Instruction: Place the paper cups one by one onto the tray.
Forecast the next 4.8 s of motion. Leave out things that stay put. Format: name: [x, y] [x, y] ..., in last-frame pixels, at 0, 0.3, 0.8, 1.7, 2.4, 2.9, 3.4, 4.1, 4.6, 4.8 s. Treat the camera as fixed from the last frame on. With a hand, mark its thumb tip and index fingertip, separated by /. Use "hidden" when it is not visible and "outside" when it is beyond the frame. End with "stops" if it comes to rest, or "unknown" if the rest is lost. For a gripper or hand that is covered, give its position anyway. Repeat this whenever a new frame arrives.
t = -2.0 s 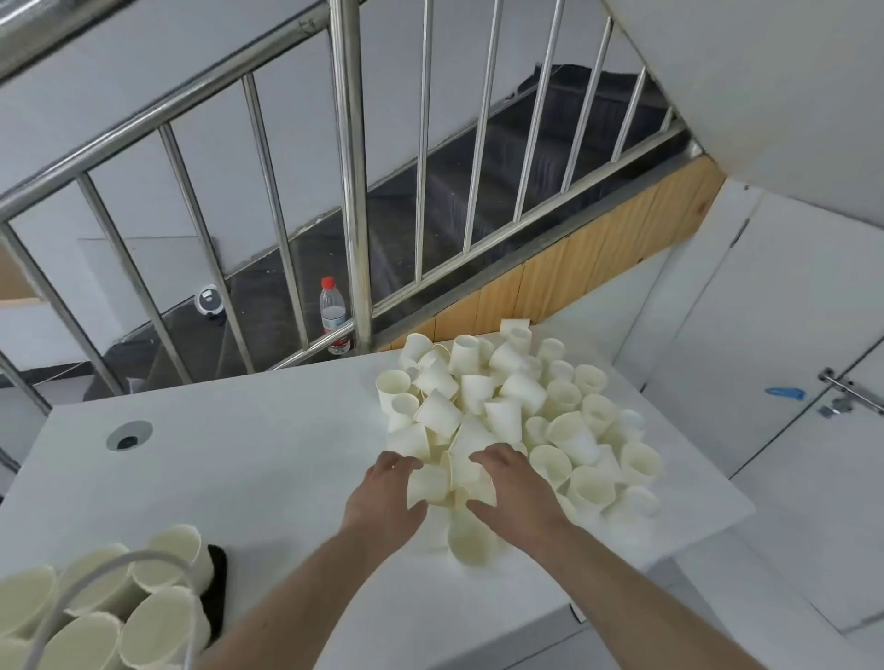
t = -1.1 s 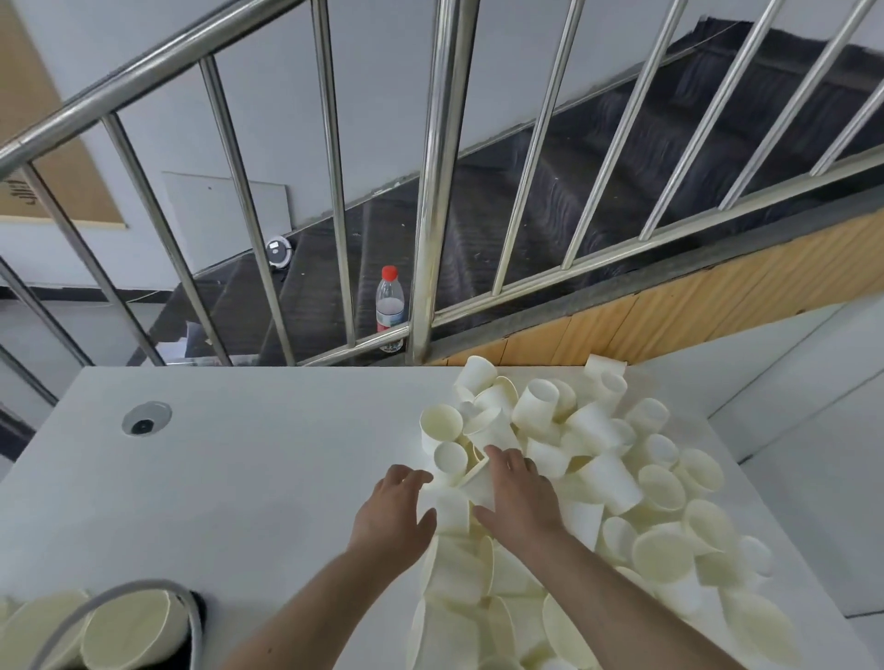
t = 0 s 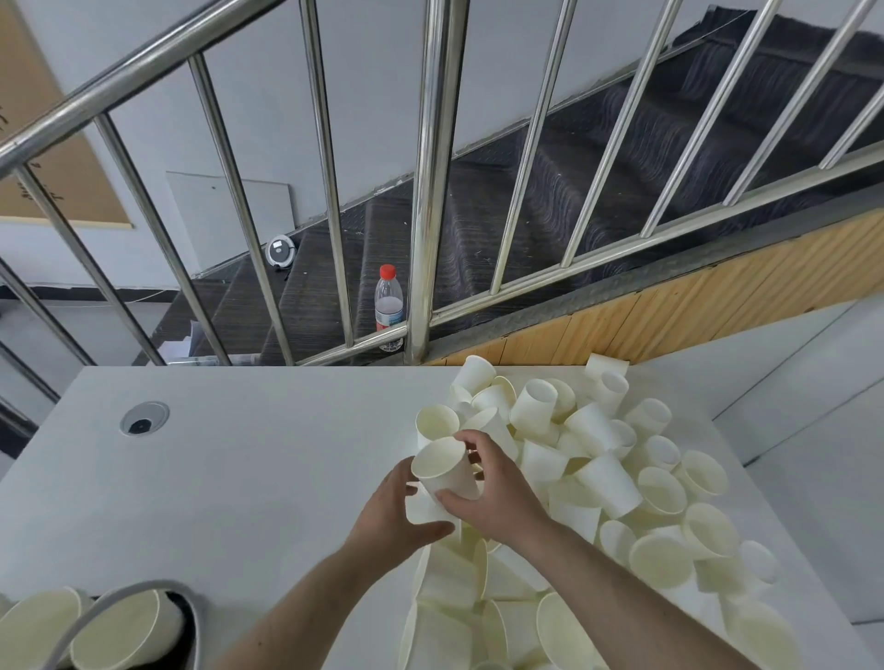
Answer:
white paper cup: [445, 471] [423, 469] [407, 460] [410, 461] [404, 488] [324, 645] outside outside outside outside
white paper cup: [493, 431] [493, 431] [477, 433] [477, 425] [469, 460] [418, 576] outside outside outside outside
left hand: [455, 525]/[427, 459] [441, 498]/[418, 454] [418, 492]/[400, 452] [422, 493]/[402, 453] [417, 517]/[396, 468] [352, 660]/[320, 590] outside outside outside outside
right hand: [436, 488]/[453, 431] [435, 484]/[435, 437] [461, 450]/[477, 397] [471, 438]/[479, 412] [465, 488]/[464, 422] [417, 610]/[408, 521] outside/[191, 626] outside/[33, 662] outside/[64, 664] outside/[64, 665]

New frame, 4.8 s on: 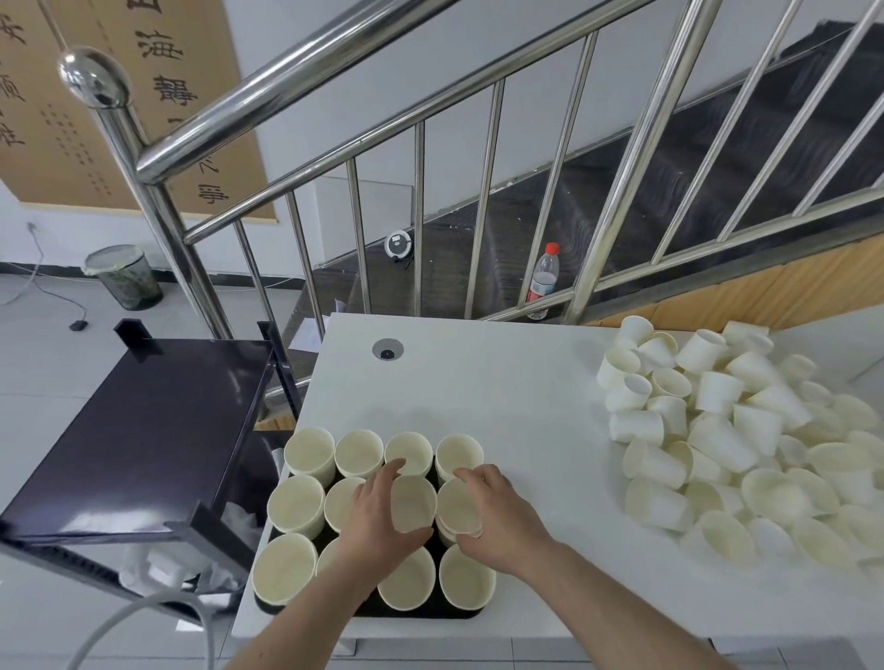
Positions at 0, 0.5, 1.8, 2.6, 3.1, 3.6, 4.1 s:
white paper cup: [700, 351] [700, 351] [700, 351] [698, 353] [689, 360] [642, 352] [595, 372]
left hand: [430, 526]/[403, 459] [424, 519]/[410, 473] [704, 463]/[686, 426] [666, 370]/[653, 345] [650, 374]/[632, 350] [682, 357]/[636, 314] [621, 373]/[599, 330]
right hand: [460, 531]/[455, 464] [456, 528]/[455, 469] [739, 462]/[739, 417] [710, 350]/[714, 323] [698, 341]/[703, 322] [676, 322]/[668, 323] [642, 349]/[643, 333]

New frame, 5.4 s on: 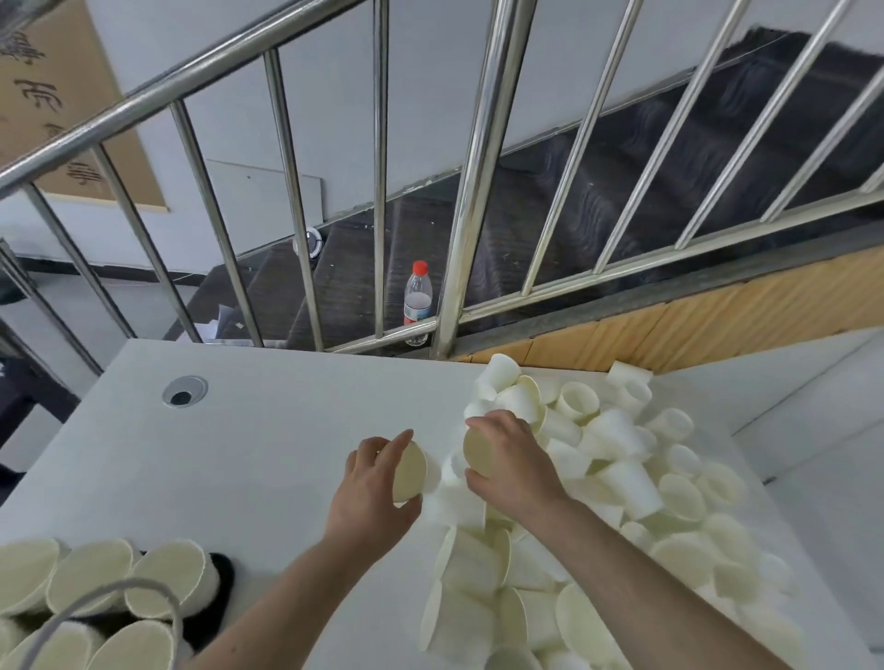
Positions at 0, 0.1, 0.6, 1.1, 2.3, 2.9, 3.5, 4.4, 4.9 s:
white paper cup: [412, 471] [404, 501] outside outside outside outside outside hidden hidden
white paper cup: [478, 450] [475, 480] outside outside outside outside outside hidden hidden
left hand: [416, 491]/[406, 424] [412, 514]/[399, 441] outside/[270, 604] outside outside outside outside/[195, 663] [472, 526]/[468, 479] [482, 464]/[477, 433]
right hand: [468, 464]/[467, 414] [467, 494]/[464, 440] outside/[360, 597] outside outside outside outside [518, 568]/[519, 508] [509, 493]/[510, 448]

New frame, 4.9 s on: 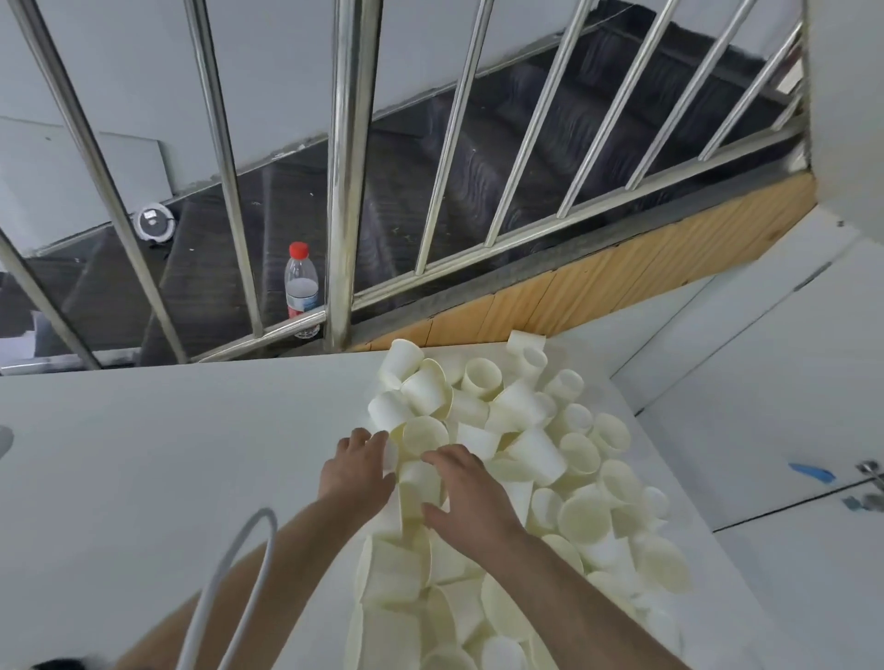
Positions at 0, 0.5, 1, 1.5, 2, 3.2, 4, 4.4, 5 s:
white paper cup: [387, 453] [351, 444] [326, 461] [316, 479] [311, 501] [289, 514] [219, 660] outside outside
white paper cup: [388, 512] [388, 512] [388, 512] [388, 512] [371, 512] [358, 487] [324, 606] outside outside
left hand: [392, 467]/[384, 433] [345, 439]/[321, 411] [321, 476]/[301, 449] [322, 502]/[299, 437] [312, 522]/[295, 458] [290, 534]/[272, 467] outside/[196, 601] outside outside
right hand: [423, 497]/[419, 447] [410, 462]/[414, 431] [357, 462]/[354, 482] [387, 470]/[383, 446] [397, 491]/[402, 468] [344, 507]/[336, 459] [309, 654]/[290, 573] outside outside

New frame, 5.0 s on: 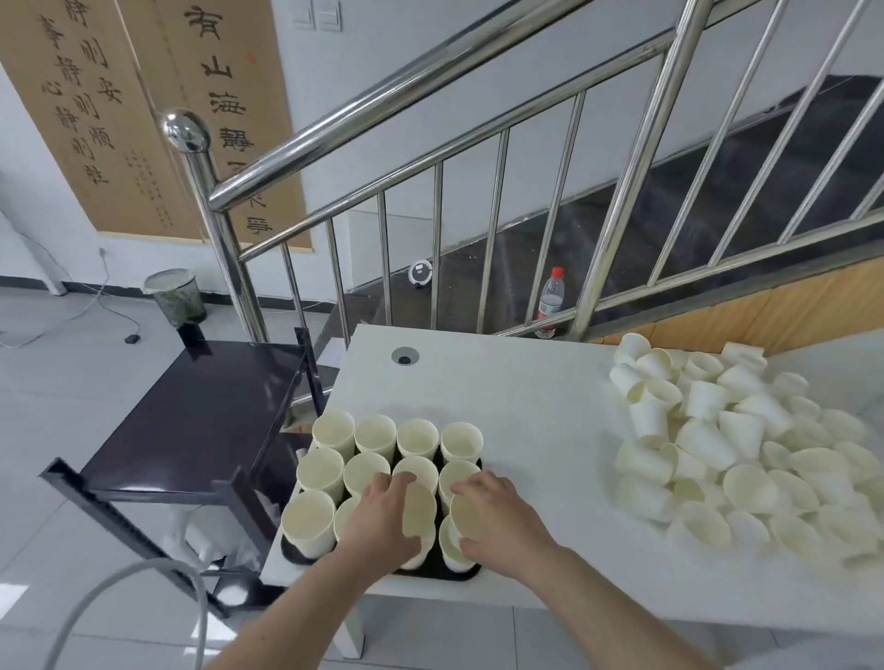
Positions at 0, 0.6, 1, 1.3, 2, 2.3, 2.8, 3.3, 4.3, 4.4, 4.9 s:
white paper cup: [467, 517] [454, 535] stops
left hand: [414, 532]/[413, 469] [424, 546]/[425, 487] [420, 546]/[423, 489] [434, 525]/[429, 477] [627, 507]/[616, 463] [652, 469]/[640, 433] [637, 398]/[625, 379] [639, 387]/[622, 363] [617, 359]/[617, 376] [616, 358]/[618, 376] [632, 383]/[609, 353]
right hand: [467, 533]/[453, 480] [456, 547]/[449, 493] [458, 544]/[447, 499] [465, 536]/[451, 488] [672, 513]/[658, 469] [689, 481]/[677, 444] [672, 414]/[664, 389] [676, 393]/[668, 374] [620, 382]/[624, 347] [617, 381]/[623, 347] [615, 390]/[622, 341]

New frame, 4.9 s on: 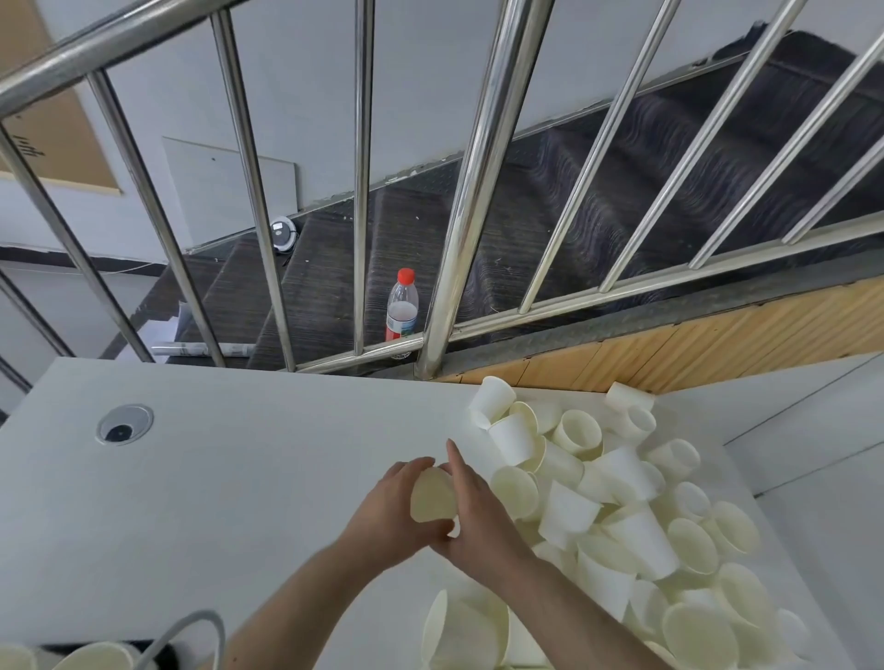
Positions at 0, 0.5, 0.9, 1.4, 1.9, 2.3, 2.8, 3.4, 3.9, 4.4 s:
white paper cup: [434, 499] [400, 493] [401, 492] [402, 522] outside outside outside outside outside outside
white paper cup: [514, 493] [503, 488] [495, 483] [488, 494] [462, 650] outside outside outside outside outside
left hand: [451, 517]/[432, 449] [417, 511]/[392, 450] [418, 510]/[394, 451] [424, 545]/[397, 473] outside/[315, 622] outside outside outside outside outside
right hand: [426, 525]/[450, 435] [485, 500]/[496, 460] [484, 489]/[488, 455] [474, 504]/[480, 452] [443, 659]/[450, 572] outside outside outside outside outside

